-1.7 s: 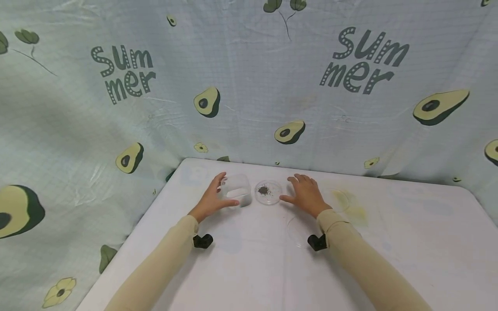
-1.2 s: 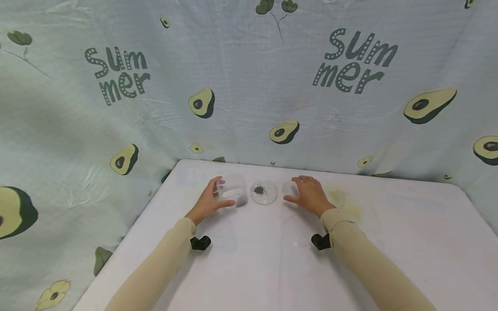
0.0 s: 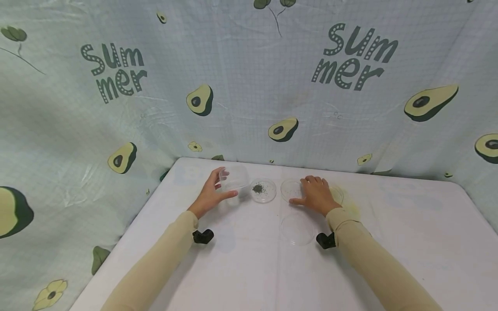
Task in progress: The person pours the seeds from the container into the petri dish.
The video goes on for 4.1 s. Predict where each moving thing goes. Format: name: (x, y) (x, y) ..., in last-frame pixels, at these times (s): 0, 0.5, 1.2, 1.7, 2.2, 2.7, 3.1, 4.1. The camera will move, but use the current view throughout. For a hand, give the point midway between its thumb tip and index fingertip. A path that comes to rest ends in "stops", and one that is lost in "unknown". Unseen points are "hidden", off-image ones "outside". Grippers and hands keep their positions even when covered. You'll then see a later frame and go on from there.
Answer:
clear plastic seed container: (235, 183) (243, 178) (252, 176) (259, 177) (263, 176) (267, 174) (268, 174) (274, 171)
left hand: (229, 179) (235, 176) (245, 173) (252, 173) (255, 172) (260, 171) (262, 171) (268, 170)

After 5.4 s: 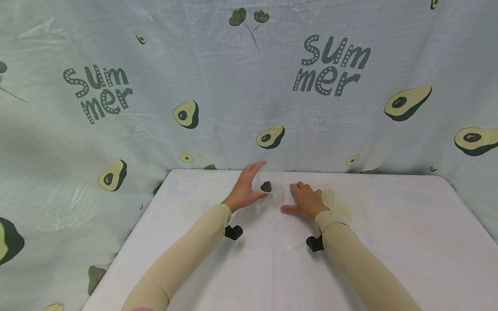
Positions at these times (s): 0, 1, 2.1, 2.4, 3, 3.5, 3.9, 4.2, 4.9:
clear plastic seed container: (269, 180) (270, 182) (274, 183) (276, 183) stops
left hand: (264, 178) (266, 179) (273, 180) (274, 181) stops

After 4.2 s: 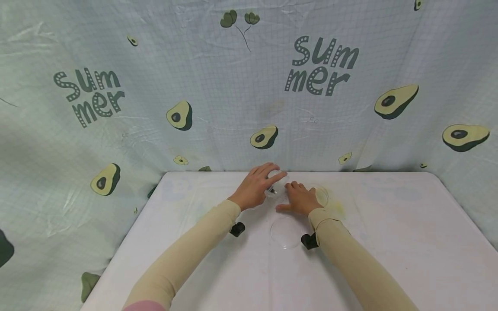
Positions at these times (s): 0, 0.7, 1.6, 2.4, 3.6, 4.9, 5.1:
clear plastic seed container: (273, 183) (274, 183) (275, 183) hidden (277, 182) (265, 177) (261, 177)

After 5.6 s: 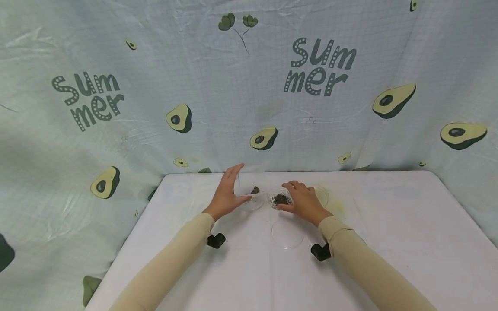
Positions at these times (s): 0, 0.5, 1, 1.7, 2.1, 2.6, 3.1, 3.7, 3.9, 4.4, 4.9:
clear plastic seed container: (248, 181) (238, 184) (228, 185) (219, 188) (218, 191) (219, 193) (219, 195) stops
clear petri dish lid: (287, 232) (287, 232) (287, 232) (287, 232) (287, 232) (286, 234) (285, 233) (286, 231) (287, 228) (287, 219) (287, 211)
left hand: (245, 180) (233, 183) (224, 184) (213, 187) (211, 189) (212, 192) (211, 194) (210, 195) (210, 195) (213, 190) (218, 190)
right hand: (277, 196) (275, 204) (274, 210) (276, 223) (277, 233) (277, 235) (276, 235) (276, 231) (277, 227) (277, 218) (279, 211)

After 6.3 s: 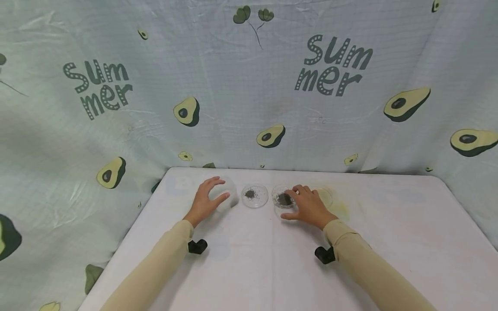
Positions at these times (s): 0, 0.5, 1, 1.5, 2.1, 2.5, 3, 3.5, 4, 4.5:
right hand: (280, 205) (279, 201) (278, 201) (277, 198) (276, 197) (276, 197) (277, 197) (284, 195) (295, 193) unknown

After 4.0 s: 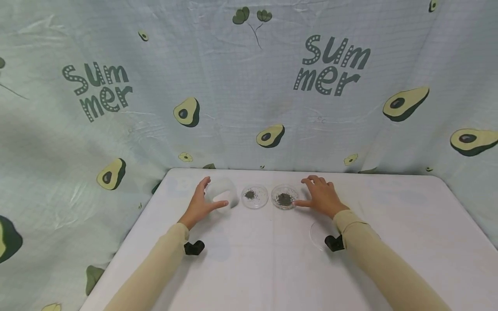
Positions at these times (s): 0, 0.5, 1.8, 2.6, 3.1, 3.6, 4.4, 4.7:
clear plastic seed container: (223, 194) (223, 193) (223, 185) (241, 177) (253, 177) (265, 177) (281, 178) (285, 178)
left hand: (215, 189) (216, 191) (217, 185) (236, 177) (246, 176) (258, 175) (275, 176) (278, 176)

